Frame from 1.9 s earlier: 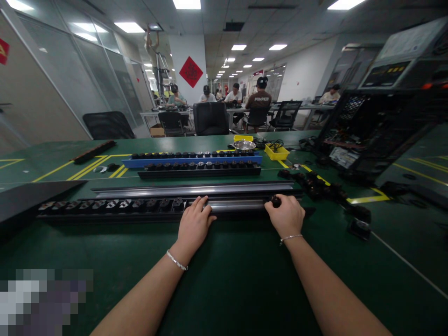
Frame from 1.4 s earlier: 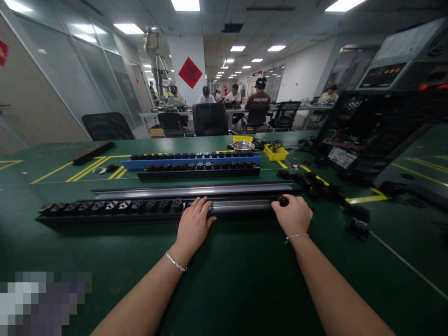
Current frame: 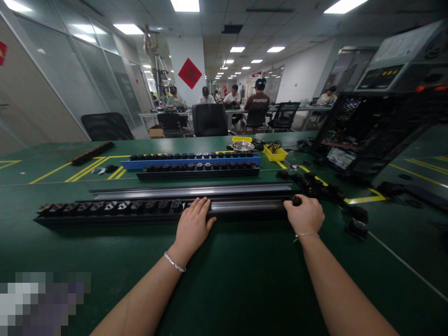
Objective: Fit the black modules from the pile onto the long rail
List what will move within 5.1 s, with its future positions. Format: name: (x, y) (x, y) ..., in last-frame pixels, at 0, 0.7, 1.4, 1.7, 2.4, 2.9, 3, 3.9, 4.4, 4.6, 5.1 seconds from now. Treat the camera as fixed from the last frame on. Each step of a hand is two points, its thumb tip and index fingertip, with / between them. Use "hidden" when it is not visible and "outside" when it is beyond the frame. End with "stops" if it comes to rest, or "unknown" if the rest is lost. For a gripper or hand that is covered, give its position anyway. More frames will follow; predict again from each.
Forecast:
black socket module: (296, 201) (307, 200) (321, 200) (338, 206) (368, 225) stops
black socket module: (176, 204) (176, 204) (176, 204) (176, 204) (178, 204) (178, 203) (179, 203) (188, 204) (192, 204) (194, 204) (198, 204)
right hand: (290, 201)/(295, 197) (300, 201)/(304, 196) (315, 201)/(320, 195) (329, 207)/(336, 203) (307, 197)/(306, 188) (284, 201)/(277, 194) stops

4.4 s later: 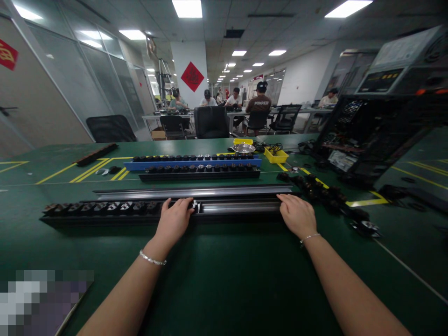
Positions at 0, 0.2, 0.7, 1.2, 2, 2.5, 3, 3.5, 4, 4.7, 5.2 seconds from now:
black socket module: (193, 205) (195, 205) (199, 205) (201, 205) (207, 205) (211, 205) (215, 205) (218, 205) (220, 205) (222, 205) (225, 205)
left hand: (191, 208)/(193, 199) (192, 208)/(194, 199) (196, 208)/(196, 200) (200, 210)/(197, 202) (203, 212)/(202, 205) (206, 214)/(205, 207) (208, 217)/(209, 212) (209, 219)/(212, 211) stops
right hand: (284, 203)/(277, 196) (284, 203)/(277, 196) (284, 202)/(277, 196) (284, 202)/(278, 197) (284, 202)/(278, 197) (284, 202)/(278, 196) (284, 202)/(278, 196) (284, 202)/(278, 196) (260, 206)/(256, 199) (220, 209)/(222, 202) (223, 207)/(225, 201)

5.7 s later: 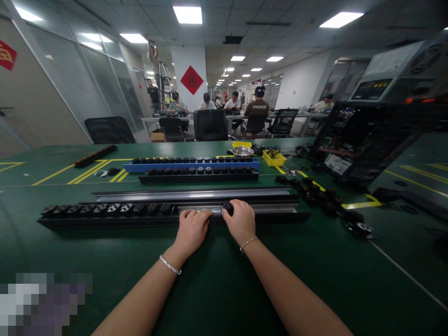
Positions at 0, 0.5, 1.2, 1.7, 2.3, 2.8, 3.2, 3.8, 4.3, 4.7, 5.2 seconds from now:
black socket module: (227, 206) (230, 207) (237, 207) (240, 206) (245, 207) (247, 207) (249, 207) (255, 207) (255, 207) (260, 207) (265, 207)
right hand: (226, 209)/(228, 204) (228, 209)/(231, 204) (235, 208)/(237, 203) (239, 207)/(240, 203) (242, 208)/(245, 203) (245, 209)/(247, 203) (248, 209)/(250, 203) (254, 208)/(256, 202) (251, 208)/(258, 203) (256, 207)/(261, 206) (261, 207)/(266, 205)

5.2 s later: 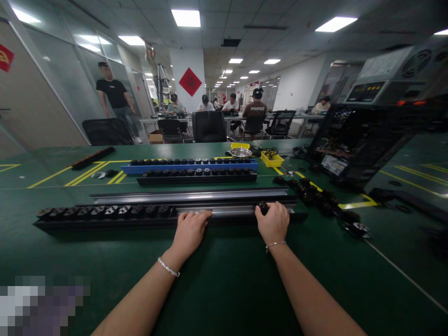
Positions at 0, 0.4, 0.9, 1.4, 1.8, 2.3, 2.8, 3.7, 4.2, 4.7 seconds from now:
black socket module: (263, 207) (269, 207) (274, 207) (279, 206) (283, 206) (291, 206) (297, 206) (304, 206) (320, 207) (336, 218)
right hand: (259, 207)/(264, 206) (265, 207)/(270, 206) (269, 207)/(274, 205) (275, 206)/(280, 205) (279, 206)/(284, 204) (286, 206)/(291, 204) (291, 206)/(297, 204) (299, 206)/(303, 203) (313, 207)/(316, 205) (326, 218)/(337, 216)

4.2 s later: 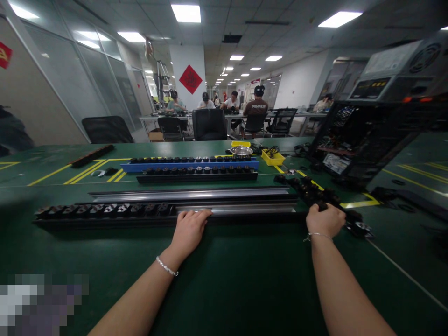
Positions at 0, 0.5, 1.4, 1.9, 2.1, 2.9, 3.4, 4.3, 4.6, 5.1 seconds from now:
black socket module: (321, 206) (337, 217) (364, 231) stops
black socket module: (163, 208) (163, 208) (165, 206) (171, 206) (174, 206) (182, 205) (185, 206) (191, 206) (193, 206) (197, 207)
left hand: (204, 220)/(213, 213) (207, 221)/(211, 211) (171, 208)/(159, 209) (176, 208)/(167, 206) (179, 208)/(169, 205) (187, 208)/(177, 206) (191, 208)/(182, 206) (195, 210)/(187, 208) (196, 210)/(189, 207) (198, 211)/(193, 207)
right hand: (314, 206)/(317, 204) (327, 217)/(338, 215) (280, 206)/(277, 207) stops

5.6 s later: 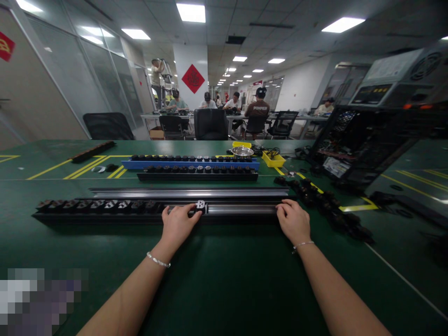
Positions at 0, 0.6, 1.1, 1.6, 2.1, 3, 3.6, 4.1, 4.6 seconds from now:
black socket module: (200, 205) (204, 205) (206, 205) (208, 206) (210, 206) (216, 206) (220, 206) (224, 206) (230, 206)
left hand: (200, 211)/(195, 206) (202, 212)/(198, 206) (204, 215)/(200, 206) (205, 217)/(202, 206) (206, 218)/(205, 206) (205, 220)/(208, 206) stops
right hand: (281, 208)/(276, 210) (280, 208)/(276, 210) (281, 208)/(276, 209) (280, 208)/(276, 208) (239, 204)/(236, 198) (213, 207)/(216, 202) (217, 206)/(219, 202) (222, 206)/(223, 202) (227, 206)/(229, 202)

